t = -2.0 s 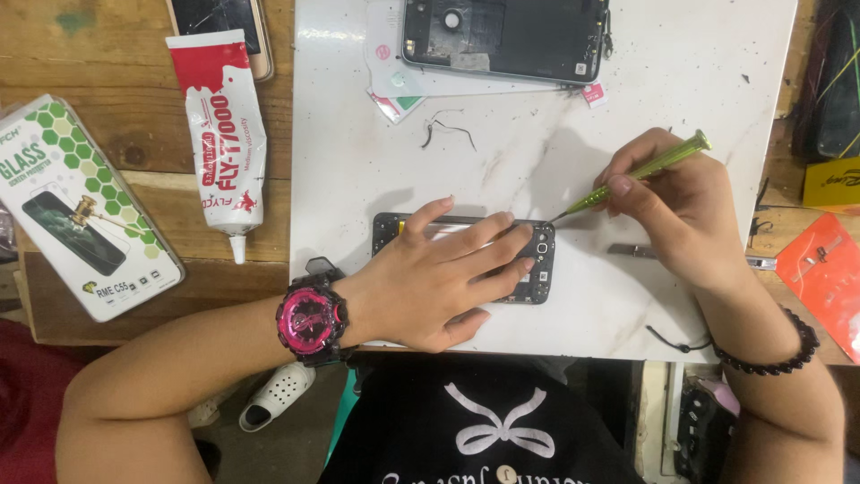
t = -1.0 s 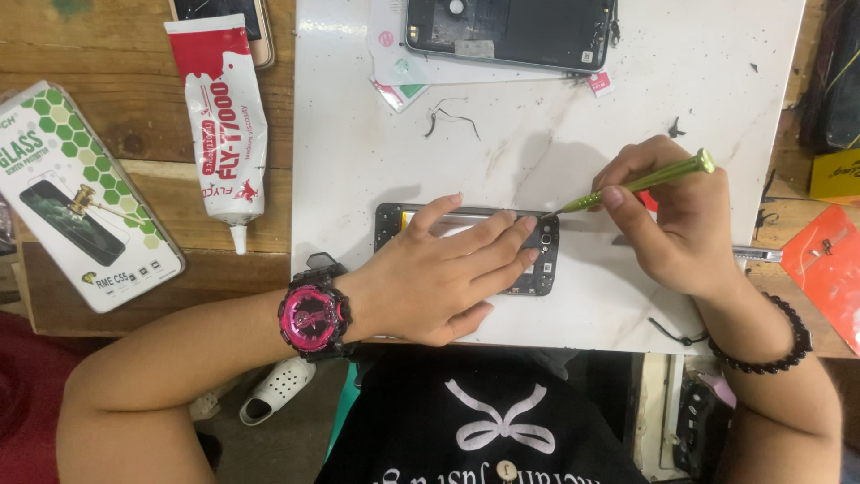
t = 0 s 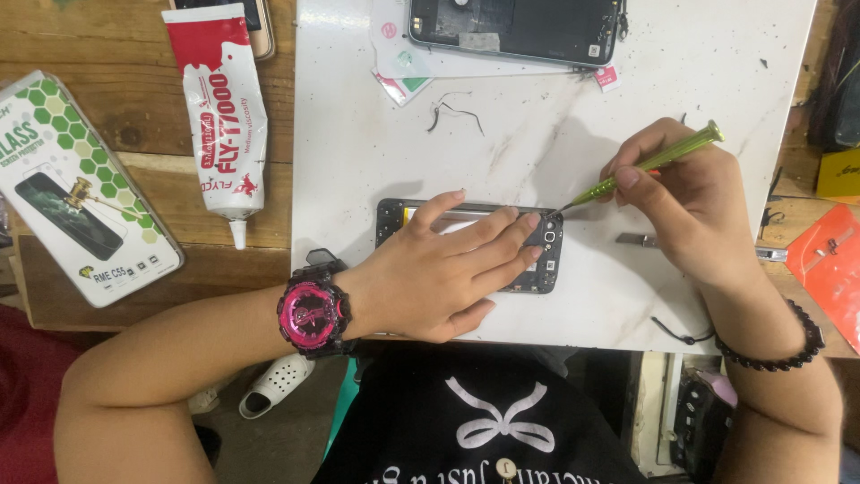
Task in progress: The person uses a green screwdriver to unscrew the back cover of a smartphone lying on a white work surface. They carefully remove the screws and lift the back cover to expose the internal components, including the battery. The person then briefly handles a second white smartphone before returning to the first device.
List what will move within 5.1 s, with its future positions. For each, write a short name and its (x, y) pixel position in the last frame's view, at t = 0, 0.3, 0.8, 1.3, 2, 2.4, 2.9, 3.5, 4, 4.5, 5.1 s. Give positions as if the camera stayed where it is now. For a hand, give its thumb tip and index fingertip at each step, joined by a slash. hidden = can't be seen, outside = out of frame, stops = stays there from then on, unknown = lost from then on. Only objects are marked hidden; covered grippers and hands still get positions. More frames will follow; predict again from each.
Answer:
green screwdriver: (637, 169) (638, 169) (638, 168) (636, 171) (628, 212) (584, 205) (583, 236) (581, 232) (582, 231) (593, 229) (587, 236)
right hand: (622, 175)/(618, 172) (625, 171)/(620, 171) (622, 172)/(618, 172) (619, 176)/(615, 174) (589, 203)/(613, 204) (540, 224)/(596, 172) (558, 243)/(580, 217) (560, 243)/(579, 199) (539, 253)/(578, 204) (568, 260)/(615, 221) (561, 254)/(595, 213)

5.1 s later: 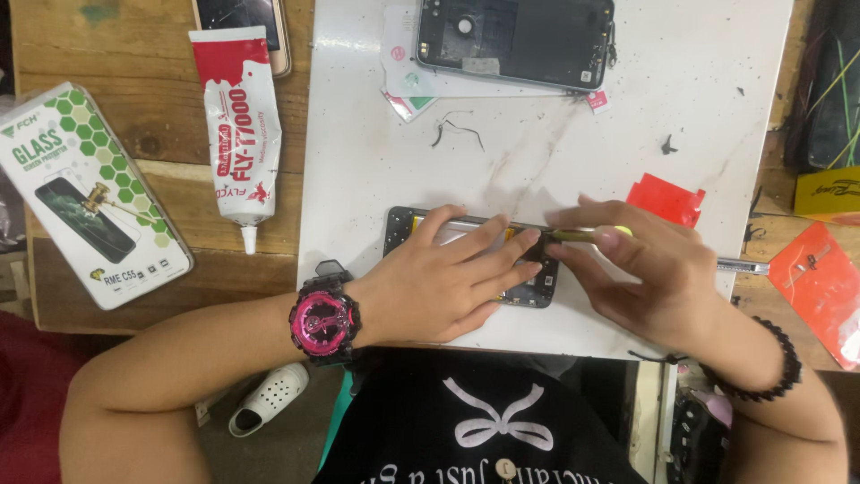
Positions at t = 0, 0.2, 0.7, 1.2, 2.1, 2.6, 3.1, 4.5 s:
green screwdriver: (585, 235) (577, 242) (585, 246) (753, 8) outside (734, 46) (657, 228) (647, 191)
left hand: (493, 305)/(533, 262) (489, 307)/(524, 265) (491, 304)/(529, 261) (501, 309)/(537, 279) (500, 309)/(534, 281) (500, 302)/(535, 275) stops
right hand: (559, 255)/(593, 211) (569, 245)/(575, 217) (562, 250)/(603, 239) (718, 37)/outside outside (695, 79)/(847, 10) (624, 233)/(709, 203) (624, 207)/(708, 158)

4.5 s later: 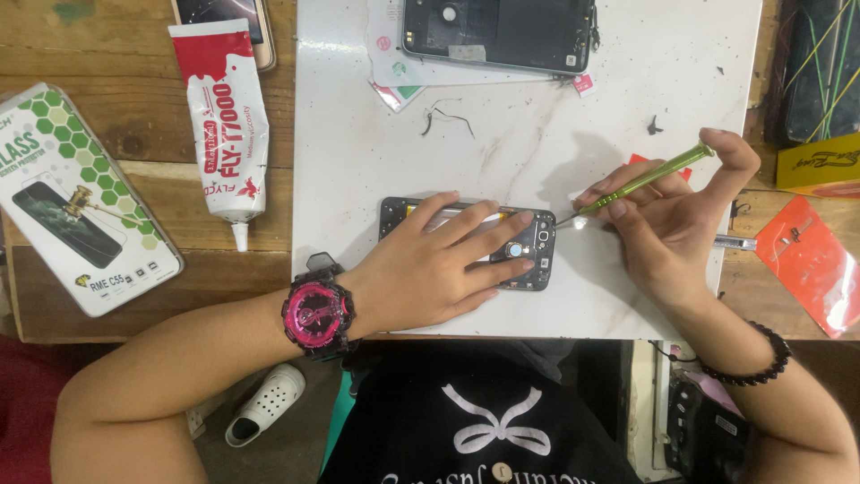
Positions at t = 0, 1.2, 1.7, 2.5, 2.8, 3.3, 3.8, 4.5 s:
green screwdriver: (637, 183) (641, 195) (621, 226) (592, 230) (581, 233) (601, 228) (590, 235) (594, 227)
right hand: (614, 199)/(696, 148) (614, 206)/(705, 160) (588, 228)/(671, 213) (570, 242)/(622, 198) (560, 242)/(614, 203) (557, 236)/(631, 199) (557, 239)/(616, 218) (565, 227)/(629, 201)

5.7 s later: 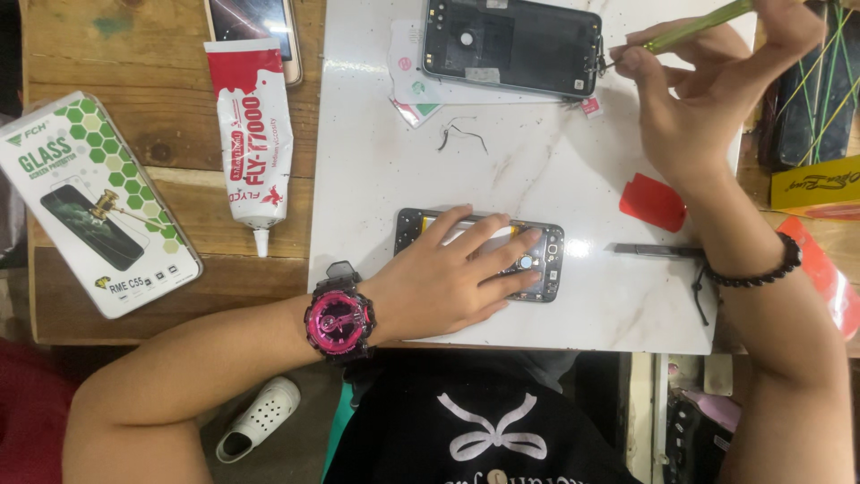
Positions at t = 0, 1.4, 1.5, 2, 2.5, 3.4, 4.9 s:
green screwdriver: (680, 34) (637, 164) (662, 167) (617, 178) (596, 165) (596, 208) (588, 163)
left hand: (501, 305)/(531, 275) (511, 244)/(509, 233) (488, 220)/(499, 208) (451, 201)/(466, 178) (476, 229)/(485, 203) (499, 293)/(515, 256) (504, 271)/(515, 223)
right hand: (639, 48)/(750, 11) (595, 188)/(714, 107) (615, 178)/(752, 95) (581, 196)/(664, 129) (567, 194)/(637, 127) (557, 218)/(629, 179) (563, 182)/(626, 110)

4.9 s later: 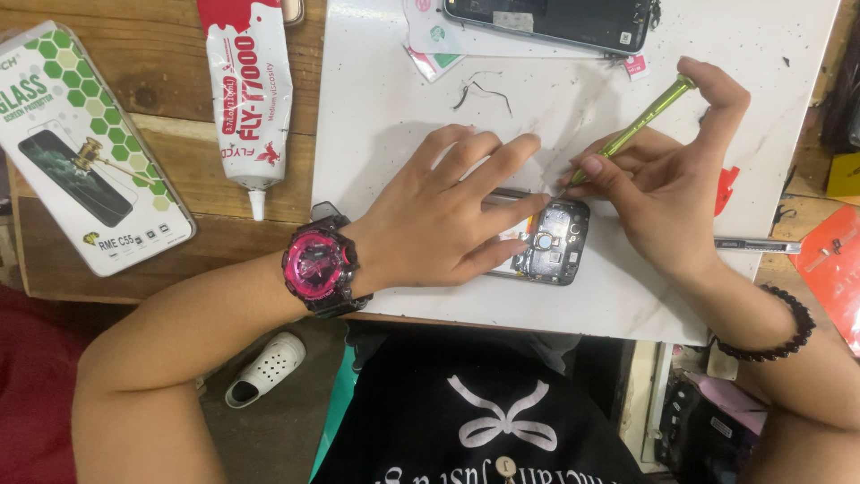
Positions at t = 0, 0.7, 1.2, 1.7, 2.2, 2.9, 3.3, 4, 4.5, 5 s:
green screwdriver: (625, 137) (620, 135) (623, 133) (656, 123) (649, 167) (635, 182) (629, 185) (628, 185) (604, 211) (602, 204)
left hand: (523, 250)/(540, 198) (526, 250)/(545, 199) (524, 253)/(542, 206) (523, 252)/(544, 205) (518, 250)/(542, 208) (516, 250)/(535, 212) (518, 266)/(535, 225) stops
right hand: (595, 157)/(676, 79) (594, 153)/(665, 79) (591, 149)/(668, 76) (619, 139)/(726, 67) (606, 174)/(734, 123) (586, 191)/(680, 154) (579, 193)/(670, 154) (579, 193)/(668, 153) (551, 217)/(662, 203) (547, 227)/(624, 182)

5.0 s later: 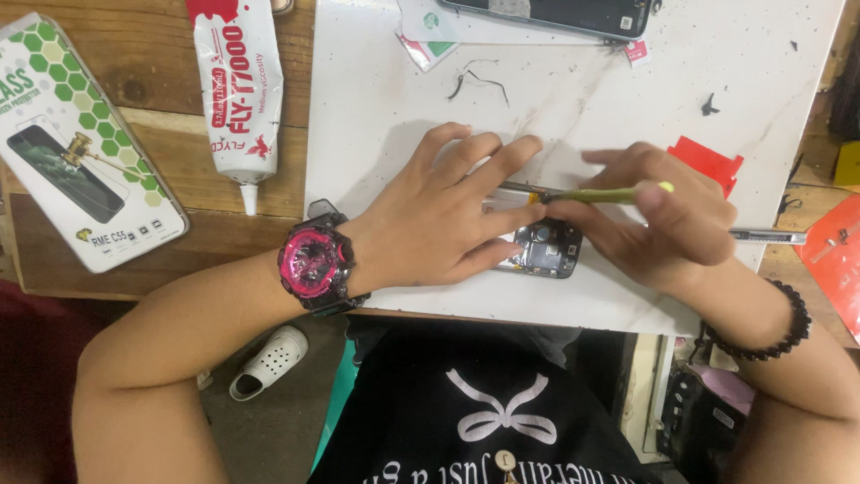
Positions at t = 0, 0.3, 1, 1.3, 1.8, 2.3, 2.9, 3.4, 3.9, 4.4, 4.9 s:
green screwdriver: (605, 195) (609, 195) (601, 212) (596, 216) (592, 215) (586, 208) (662, 117) (528, 78) (610, 87) (664, 191) (694, 235)
left hand: (515, 253)/(535, 211) (514, 252)/(539, 215) (499, 286)/(537, 221) (502, 287)/(537, 222) (502, 288)/(532, 214) (503, 287)/(533, 213) (512, 276)/(541, 204) (511, 275)/(540, 207) (512, 273)/(540, 203) (520, 273)/(525, 229) (534, 264)/(540, 249)
right hand: (548, 218)/(627, 172) (575, 212)/(644, 164) (559, 241)/(614, 194) (553, 230)/(611, 201) (573, 221)/(577, 208) (559, 214)/(589, 193) (609, 139)/(728, 72) (509, 106)/(569, 29) (575, 115)/(681, 19) (609, 198)/(736, 125) (621, 234)/(784, 216)

